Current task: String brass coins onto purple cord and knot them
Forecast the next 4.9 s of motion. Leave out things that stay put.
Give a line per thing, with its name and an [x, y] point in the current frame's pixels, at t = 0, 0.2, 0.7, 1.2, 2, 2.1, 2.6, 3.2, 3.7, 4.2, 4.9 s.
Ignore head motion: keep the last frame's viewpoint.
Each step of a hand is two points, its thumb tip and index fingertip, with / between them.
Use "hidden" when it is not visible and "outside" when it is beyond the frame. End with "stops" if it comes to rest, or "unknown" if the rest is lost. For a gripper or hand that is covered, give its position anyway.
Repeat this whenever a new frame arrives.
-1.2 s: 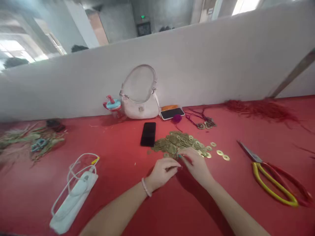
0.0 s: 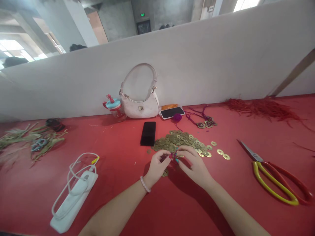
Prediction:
purple cord strung with brass coins: [173, 157] [173, 156] [170, 157] [166, 158] [175, 161] stops
left hand: [171, 156]/[171, 155] [170, 155]/[170, 154] [167, 151]/[166, 150] [162, 148]/[162, 147] [174, 160]/[176, 160] [173, 159]/[176, 159] [173, 159]/[176, 156] [173, 160]/[176, 157] [174, 160]/[177, 157] [173, 160]/[174, 155] [172, 159]/[176, 158]
right hand: [180, 159]/[176, 157] [181, 159]/[176, 159] [182, 165]/[177, 165] [180, 165]/[174, 164] [180, 157]/[175, 157] [181, 158]/[175, 159] [181, 160]/[179, 164] [181, 163]/[178, 165] [182, 160]/[177, 164] [179, 158]/[178, 165] [179, 159]/[179, 166]

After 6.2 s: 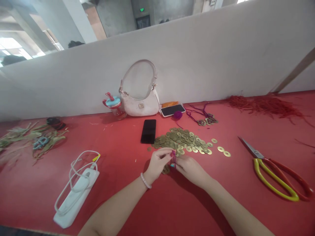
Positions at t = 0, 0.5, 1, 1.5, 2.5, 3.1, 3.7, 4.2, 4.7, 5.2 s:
purple cord strung with brass coins: [173, 158] [171, 155] [169, 154] [169, 155] [169, 155] [171, 154] [174, 156] [178, 156] [181, 161] [178, 160]
left hand: [173, 154]/[176, 154] [169, 150]/[171, 148] [166, 148]/[168, 146] [167, 149]/[169, 148] [167, 151]/[170, 149] [169, 153]/[172, 151] [172, 154]/[175, 154] [175, 157]/[178, 157] [180, 163]/[183, 165] [179, 162]/[180, 163]
right hand: [175, 162]/[174, 168] [175, 157]/[176, 164] [182, 165]/[179, 171] [175, 167]/[170, 167] [176, 166]/[165, 164] [177, 161]/[169, 156] [177, 156]/[174, 151] [191, 144]/[187, 149] [200, 141]/[198, 142] [184, 147]/[181, 148]

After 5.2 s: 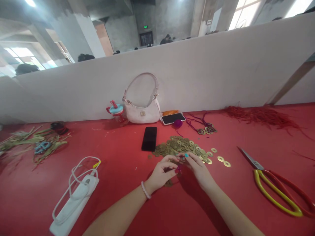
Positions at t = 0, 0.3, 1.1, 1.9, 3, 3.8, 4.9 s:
purple cord strung with brass coins: [178, 169] [176, 165] [173, 162] [170, 162] [175, 164] [177, 168] [174, 164]
left hand: [179, 171]/[180, 172] [176, 165]/[178, 165] [173, 162]/[174, 160] [169, 159]/[170, 155] [175, 164]/[176, 164] [177, 169]/[181, 170] [172, 165]/[174, 163]
right hand: [184, 155]/[181, 156] [182, 157]/[179, 157] [182, 166]/[176, 160] [183, 170]/[172, 162] [180, 163]/[175, 160] [180, 160]/[177, 161] [184, 160]/[181, 158]

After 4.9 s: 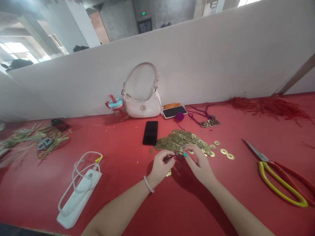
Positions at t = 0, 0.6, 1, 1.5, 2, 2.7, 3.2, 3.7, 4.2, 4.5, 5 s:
purple cord strung with brass coins: [176, 157] [175, 156] [174, 156] [174, 154] [170, 153] [177, 156] [177, 157] [176, 156] [176, 156] [176, 157] [178, 162]
left hand: [174, 158]/[176, 157] [174, 158]/[176, 157] [172, 155]/[174, 155] [171, 154]/[174, 154] [167, 151]/[169, 149] [175, 158]/[180, 157] [176, 158]/[178, 156] [175, 157]/[177, 153] [174, 157]/[177, 154] [174, 158]/[177, 155] [179, 162]/[182, 163]
right hand: [186, 153]/[183, 152] [181, 159]/[179, 160] [179, 158]/[174, 157] [183, 154]/[179, 154] [181, 159]/[177, 158] [184, 156]/[178, 155] [183, 156]/[180, 154] [182, 157]/[176, 155] [182, 158]/[177, 156] [183, 158]/[178, 157] [182, 156]/[180, 157]

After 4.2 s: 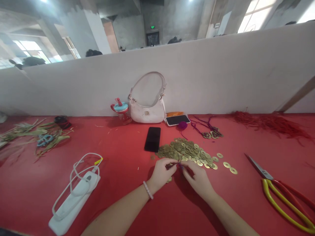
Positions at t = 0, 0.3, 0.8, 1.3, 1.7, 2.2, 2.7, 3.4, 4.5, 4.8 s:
purple cord strung with brass coins: [178, 165] [178, 166] [180, 171] [180, 171] [176, 167] [175, 164] [175, 165] [172, 163] [177, 166] [179, 165]
left hand: [176, 166]/[179, 163] [176, 167]/[179, 165] [181, 172]/[184, 173] [182, 170]/[184, 172] [175, 162]/[178, 163] [172, 160]/[174, 159] [172, 161]/[175, 160] [171, 159]/[174, 159] [174, 164]/[177, 163] [176, 166]/[180, 166]
right hand: [184, 168]/[179, 165] [185, 168]/[180, 166] [184, 166]/[182, 166] [181, 167]/[181, 168] [177, 173]/[175, 173] [182, 169]/[179, 169] [181, 170]/[181, 173] [178, 180]/[172, 178] [182, 172]/[182, 176] [181, 168]/[182, 170]

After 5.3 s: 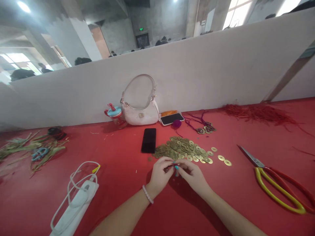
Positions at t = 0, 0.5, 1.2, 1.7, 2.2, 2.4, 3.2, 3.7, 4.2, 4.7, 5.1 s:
left hand: [173, 167]/[178, 166] [173, 165]/[177, 165] [170, 162]/[173, 161] [179, 170]/[182, 173] [175, 168]/[178, 168] [175, 167]/[178, 168] [178, 168]/[181, 170] [177, 170]/[180, 170] [175, 163]/[177, 164] [171, 160]/[172, 157] [169, 158]/[170, 155]
right hand: [177, 167]/[174, 164] [180, 167]/[181, 169] [183, 165]/[180, 166] [186, 161]/[184, 163] [184, 163]/[181, 164] [181, 164]/[180, 165] [181, 162]/[180, 164] [181, 163]/[180, 166] [181, 166]/[178, 165] [185, 169]/[183, 171] [184, 174]/[183, 177]

